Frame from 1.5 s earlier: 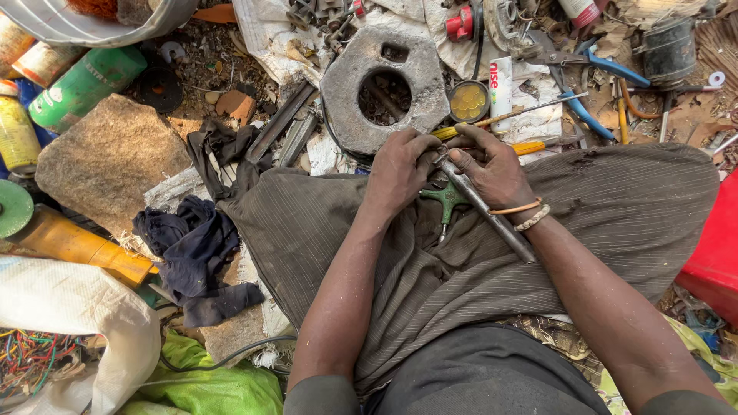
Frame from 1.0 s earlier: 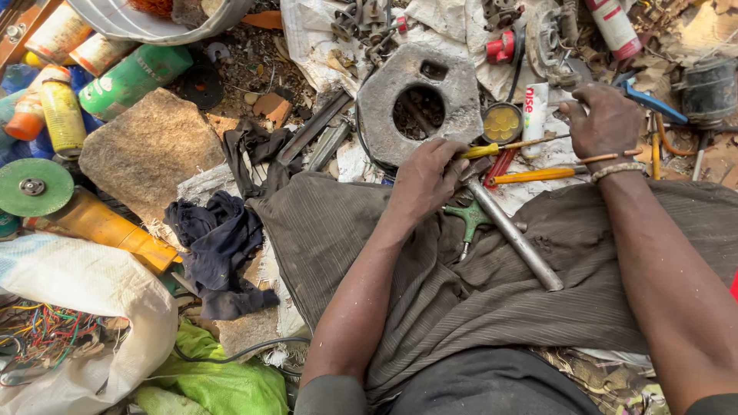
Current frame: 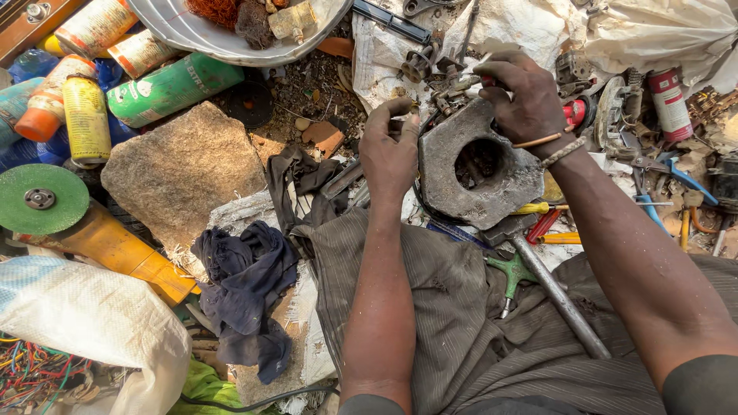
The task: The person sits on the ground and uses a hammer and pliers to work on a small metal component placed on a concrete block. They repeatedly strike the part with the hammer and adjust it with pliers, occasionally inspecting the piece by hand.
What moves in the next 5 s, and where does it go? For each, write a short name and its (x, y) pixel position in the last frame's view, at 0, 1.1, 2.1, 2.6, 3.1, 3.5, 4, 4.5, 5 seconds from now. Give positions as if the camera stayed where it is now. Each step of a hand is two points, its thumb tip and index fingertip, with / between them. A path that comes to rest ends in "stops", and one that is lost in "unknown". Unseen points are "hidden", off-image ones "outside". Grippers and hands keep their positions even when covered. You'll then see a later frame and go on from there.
steel hammer: (544, 277) (544, 277) (531, 256) (543, 275) (614, 228) (573, 175) (589, 166) (598, 181) (577, 179)
small metal gas valve with stem: (461, 84) (517, 202) (473, 201) (504, 208) (536, 164) (530, 161) (525, 159) stops
left hand: (419, 117)/(411, 101) (481, 161)/(507, 172) (469, 181)/(459, 170) (485, 191)/(481, 173) (523, 168)/(519, 129) (522, 172)/(517, 137) (519, 171)/(511, 138) stops
right hand: (481, 89)/(478, 73) (545, 167)/(522, 188) (519, 238)/(544, 210) (539, 298)/(539, 268) (582, 266)/(616, 232) (564, 216)/(591, 182) (583, 208)/(605, 175) (583, 217)/(617, 181) (565, 215)/(593, 184)

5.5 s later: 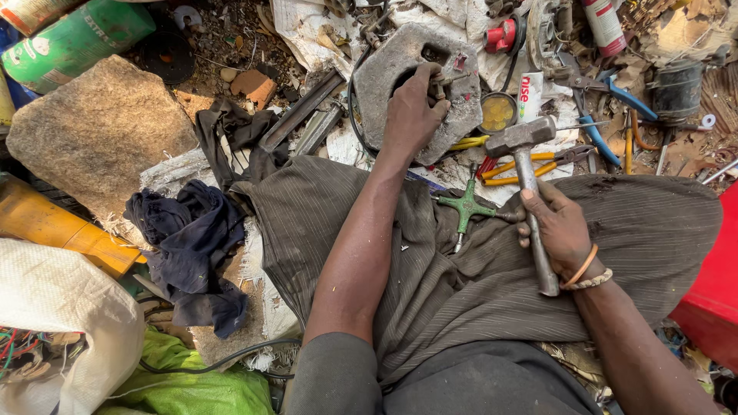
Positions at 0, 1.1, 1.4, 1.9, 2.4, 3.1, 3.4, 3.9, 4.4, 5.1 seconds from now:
steel hammer: (528, 184) (543, 178) stops
small metal gas valve with stem: (439, 84) (434, 65) (436, 63) (435, 63) (432, 65) (424, 51) (426, 48) (421, 54) (394, 74) (394, 68)
left hand: (445, 98)/(437, 65) (446, 88)/(431, 53) (447, 88)/(430, 53) (446, 86)/(428, 51) (446, 86)/(428, 51) (439, 78)/(418, 41) (442, 75)/(419, 37) (443, 74)/(417, 40) (415, 76)/(400, 52) (397, 64)/(405, 48)
right hand: (527, 190)/(522, 177) (447, 156)/(456, 147) (440, 162)/(463, 140) (438, 161)/(480, 127) (445, 161)/(476, 127) (409, 256)/(405, 241) (467, 194)/(461, 188) (479, 74)/(487, 66) (480, 176)/(472, 170) outside

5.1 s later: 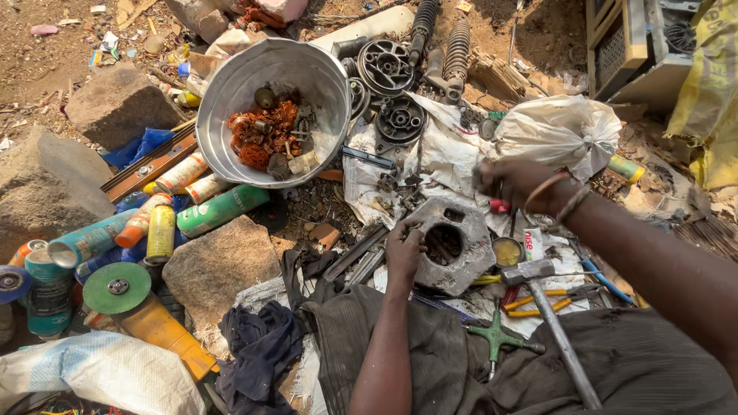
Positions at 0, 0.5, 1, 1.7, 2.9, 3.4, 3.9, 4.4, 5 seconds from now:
small metal gas valve with stem: (416, 234) (428, 225) (464, 246) (470, 245) (438, 238) (439, 237) (435, 228) (441, 250) (449, 265)
yellow-handled pliers: (556, 300) (556, 300) (556, 300) (556, 300) (556, 300) (583, 303) (621, 349) (631, 303) (504, 306)
left hand: (418, 231)/(423, 222) (437, 227)/(431, 210) (465, 245)/(461, 228) (468, 247)/(463, 232) (445, 237)/(442, 229) (449, 239)/(444, 230) (437, 231)/(441, 221) (450, 254)/(445, 240) (466, 270)/(459, 258)
right hand: (485, 147)/(482, 162) (452, 202)/(453, 191) (480, 246)/(472, 249) (488, 251)/(483, 255) (548, 311)/(549, 297) (590, 286)/(607, 292) outside/(649, 327) (572, 334)/(553, 272) (493, 336)/(481, 299)

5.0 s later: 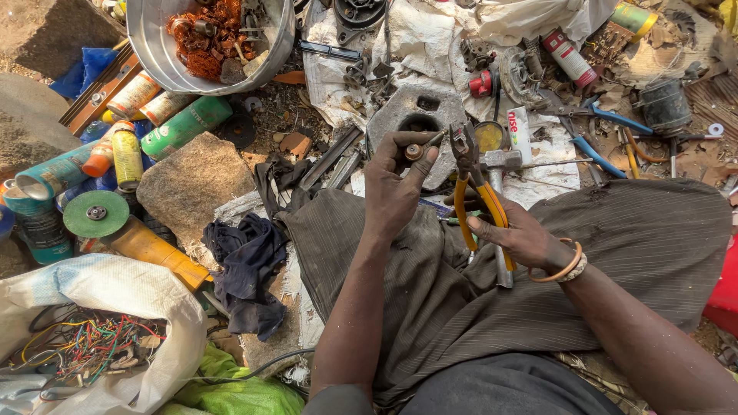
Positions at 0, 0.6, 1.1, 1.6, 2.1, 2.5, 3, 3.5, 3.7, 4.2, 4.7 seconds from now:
small metal gas valve with stem: (417, 150) (418, 156) (422, 167) (432, 155) (431, 158) (440, 152) (430, 160) (442, 159) (439, 166) (434, 162) (406, 142)
yellow-handled pliers: (474, 187) (472, 179) (482, 174) (493, 174) (493, 178) (496, 176) (561, 144) (567, 148) stops
left hand: (436, 153)/(429, 141) (435, 159)/(426, 143) (420, 152)/(424, 134) (440, 166)/(415, 127) (434, 155)/(431, 133) (435, 146)/(444, 145) (442, 147)/(445, 149) (439, 152)/(439, 153) (440, 154)/(440, 154) (433, 153)/(434, 156) (394, 139)/(399, 133)
right hand: (471, 224)/(465, 189) (469, 210)/(472, 168) (477, 191)/(484, 164) (479, 193)/(483, 169) (477, 198)/(481, 175) (478, 195)/(482, 171) (531, 148)/(541, 135) (464, 167)/(461, 156) (462, 162)/(457, 161) (465, 157)/(453, 160) (316, 329)/(302, 311)

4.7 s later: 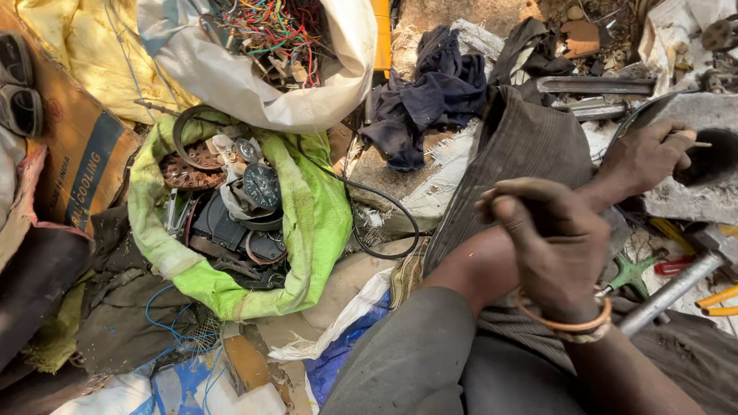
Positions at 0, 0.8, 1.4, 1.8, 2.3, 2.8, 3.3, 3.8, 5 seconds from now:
steel hammer: (680, 285) (680, 285) (680, 285) (680, 285) (680, 285) (697, 299) outside outside outside
small metal gas valve with stem: (687, 143) outside outside outside (719, 204) (686, 201) (677, 202) (673, 207) (677, 196)
left hand: (688, 128)/(690, 127) outside outside outside (713, 215)/(722, 196) (666, 215)/(690, 186) (666, 209)/(676, 192) (666, 202)/(676, 190) (671, 192)/(676, 191)
right hand: (510, 220)/(510, 191) outside outside outside outside (675, 280)/(689, 282) (722, 285)/outside outside (728, 281)/(727, 293)

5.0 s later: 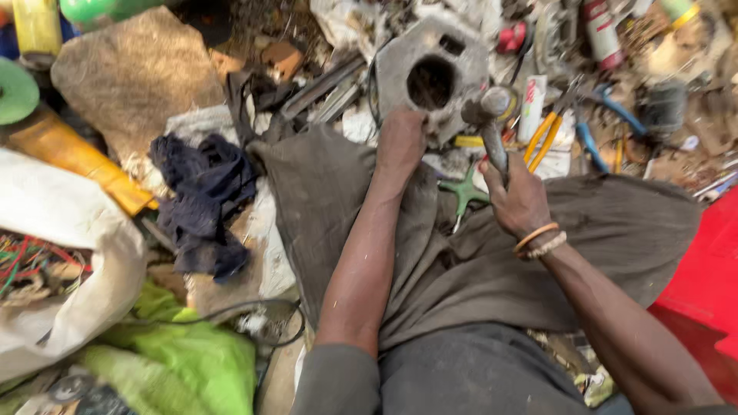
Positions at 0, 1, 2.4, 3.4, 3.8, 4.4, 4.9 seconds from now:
steel hammer: (492, 138) (531, 173) (464, 150) (436, 83) (411, 83) (461, 168) (488, 196)
small metal gas valve with stem: (429, 122) hidden (383, 89) (385, 95) (377, 92) (373, 84) (409, 73)
left hand: (424, 123)/(426, 120) (423, 89)/(426, 89) (382, 94)/(374, 80) (380, 95)/(367, 85) (379, 100)/(368, 88) (368, 69)/(373, 67) (429, 75)/(416, 80)
right hand: (493, 163)/(501, 168) (514, 191)/(513, 209) (458, 172)/(458, 176) (443, 117)/(462, 126) (428, 110)/(448, 115) (470, 173)/(463, 193) (486, 131)/(470, 128)

